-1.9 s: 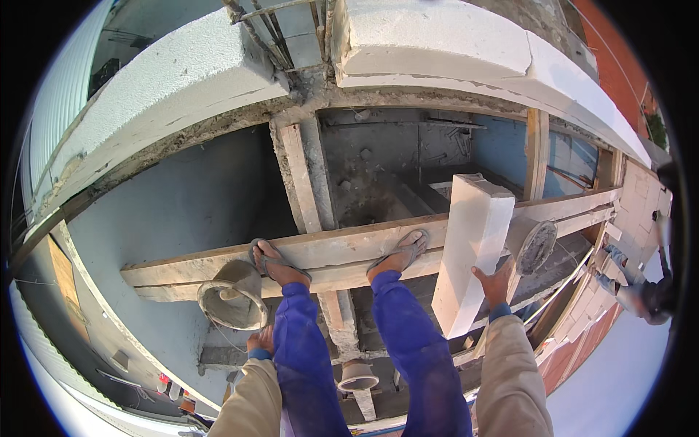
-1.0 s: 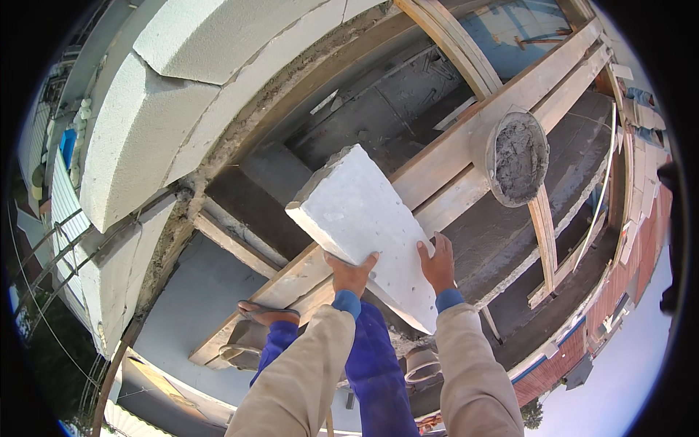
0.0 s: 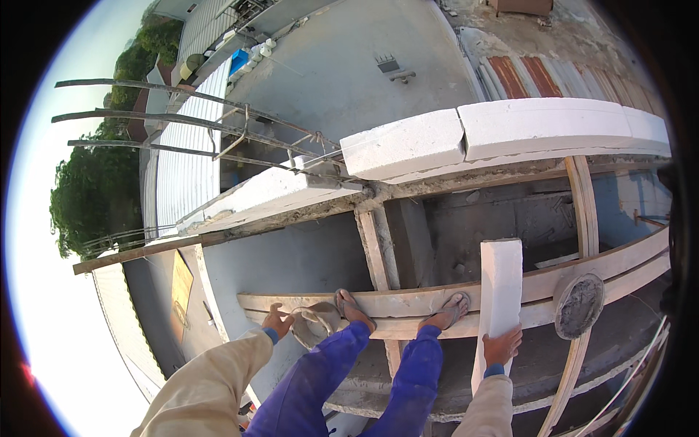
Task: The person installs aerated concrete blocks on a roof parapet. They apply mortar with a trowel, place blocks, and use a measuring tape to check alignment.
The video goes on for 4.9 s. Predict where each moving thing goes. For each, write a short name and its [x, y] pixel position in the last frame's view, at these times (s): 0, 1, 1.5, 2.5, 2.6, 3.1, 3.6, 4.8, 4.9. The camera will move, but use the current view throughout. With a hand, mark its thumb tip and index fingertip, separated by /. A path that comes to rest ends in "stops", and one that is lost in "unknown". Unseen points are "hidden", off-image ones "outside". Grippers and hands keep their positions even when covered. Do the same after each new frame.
white aerated concrete block: [499, 306] [395, 334] [295, 291] [206, 214] [196, 207] [168, 211] [166, 226] [177, 215] [179, 217]
left hand: [294, 318]/[279, 304] [298, 426]/[304, 426] [269, 414]/[275, 415] [276, 278]/[286, 254] [264, 273]/[273, 245] [222, 267]/[231, 241] [188, 268]/[202, 251] [177, 233]/[198, 222] [178, 234]/[199, 223]
right hand: [489, 337]/[521, 324] [417, 388]/[449, 317] [326, 360]/[312, 268] [182, 335]/[138, 193] [175, 325]/[131, 183] [153, 311]/[121, 190] [159, 287]/[143, 222] [175, 220]/[165, 194] [177, 221]/[168, 196]

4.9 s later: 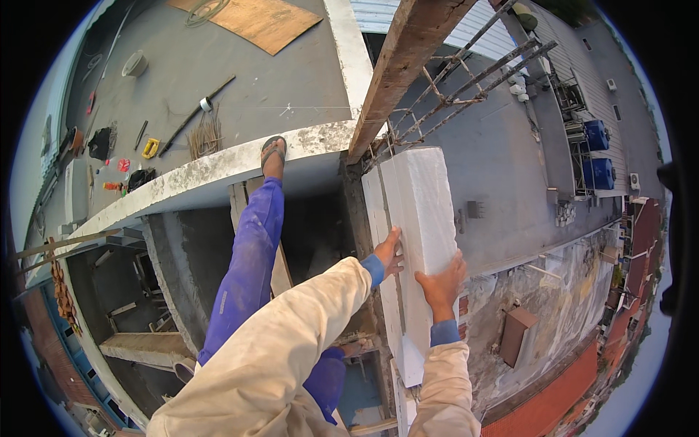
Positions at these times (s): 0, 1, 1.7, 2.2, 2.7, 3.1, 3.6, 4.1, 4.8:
white aerated concrete block: [422, 243] [411, 222] [408, 209] [402, 243] [398, 241] [403, 242] [398, 238] [402, 239] [410, 213]
left hand: [397, 224]/[397, 233] [391, 210]/[388, 221] [417, 213]/[389, 190] [410, 198]/[393, 184] [407, 190]/[389, 181] [403, 193]/[389, 180] [406, 191]/[387, 181] [403, 185]/[385, 176] [417, 197]/[383, 175]
right hand: [421, 275]/[460, 252] [408, 268]/[448, 247] [407, 265]/[445, 242] [427, 320]/[435, 316] [425, 319]/[432, 315] [428, 320]/[434, 315] [428, 320]/[435, 316] [428, 320]/[435, 316] [439, 202]/[430, 223]

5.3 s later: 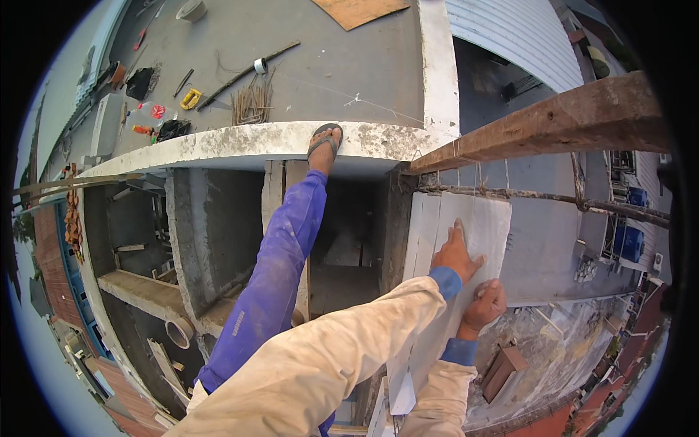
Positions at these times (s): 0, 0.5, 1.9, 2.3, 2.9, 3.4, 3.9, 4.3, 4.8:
white aerated concrete block: [464, 268] [467, 264] [440, 300] [443, 306] [443, 303] [446, 302] [446, 300] [447, 307] [450, 318]
thin guide string: hidden hidden [411, 433] outside outside [403, 435] [399, 434] outside outside
left hand: [481, 259]/[451, 219] [477, 259]/[447, 217] [458, 256]/[438, 232] [419, 333]/[402, 296] [432, 325]/[426, 316] [432, 328]/[425, 320] [432, 325]/[424, 318] [433, 333]/[424, 324] [438, 334]/[430, 326]
right hand: [497, 281]/[481, 295] [495, 280]/[478, 294] [468, 369]/[450, 371] outside outside outside outside outside [425, 373]/[439, 370]

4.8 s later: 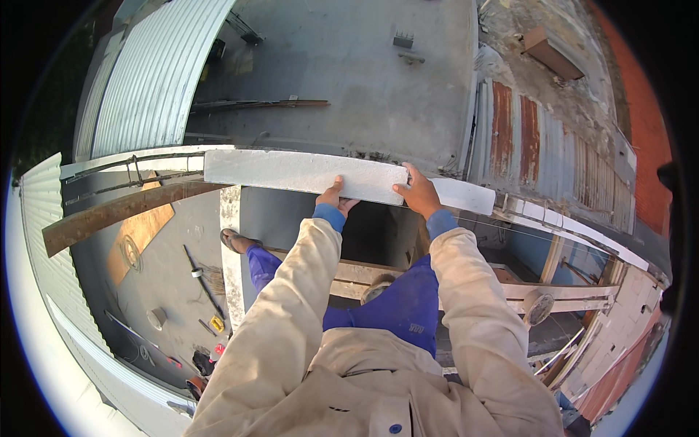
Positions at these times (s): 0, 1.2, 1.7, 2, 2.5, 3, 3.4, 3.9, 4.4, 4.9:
thin guide string: [486, 224] [486, 224] [486, 224] [486, 224] [498, 226] [552, 244] [603, 265] hidden hidden hidden
left hand: [340, 176]/[343, 179] [291, 173]/[287, 182] [273, 170]/[264, 179] [270, 171]/[264, 182] [298, 173]/[297, 182] [289, 185]/[272, 192] [267, 289]/[258, 295] [390, 267]/[376, 264] [364, 355]/[362, 356] [381, 333]/[372, 322]
right hand: [394, 186]/[405, 164] [401, 188]/[409, 161] [403, 187]/[410, 164] [400, 189]/[409, 164] [540, 241]/[548, 243] [605, 241]/[611, 233] [601, 248]/[599, 243] [604, 245]/[597, 236] [602, 231]/[596, 224] [504, 330]/[503, 328]

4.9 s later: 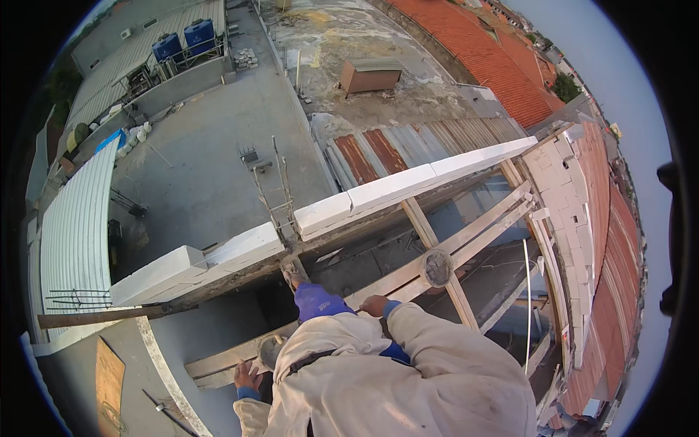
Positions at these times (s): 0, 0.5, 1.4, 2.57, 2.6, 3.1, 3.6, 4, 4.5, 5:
left hand: [240, 360]/[243, 361] [232, 339]/[228, 341] [366, 322]/[356, 332] [424, 338]/[435, 328] [425, 335]/[435, 325] [416, 333]/[422, 323] [436, 345]/[433, 340] [441, 308]/[440, 304] [408, 330]/[404, 321] [398, 305]/[383, 295]
right hand: [358, 305]/[364, 305] [387, 336]/[385, 344] [441, 275]/[439, 283] [397, 244]/[396, 237] [395, 245]/[394, 238] [352, 270]/[350, 259] [356, 291]/[351, 286] [348, 326]/[346, 313] [352, 376]/[346, 362] [400, 381]/[389, 372]

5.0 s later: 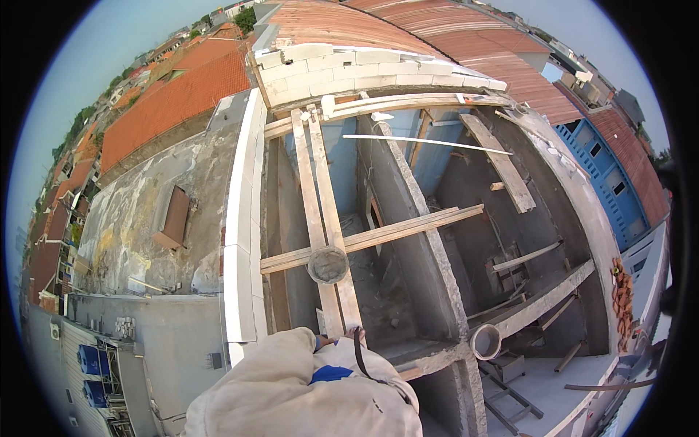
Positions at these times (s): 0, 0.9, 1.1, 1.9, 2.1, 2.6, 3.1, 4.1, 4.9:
left hand: [335, 340]/[324, 347] [351, 315]/[344, 314] [334, 321]/[326, 323] [363, 293]/[354, 292] [395, 296]/[384, 293] [470, 322]/[461, 316] [500, 348]/[494, 341] unknown
right hand: [409, 369]/[399, 370] [392, 377]/[385, 377] [368, 393]/[367, 393] [324, 418]/[317, 420] [339, 421]/[335, 421] outside [370, 436]/[368, 432] [454, 435]/[454, 431] outside

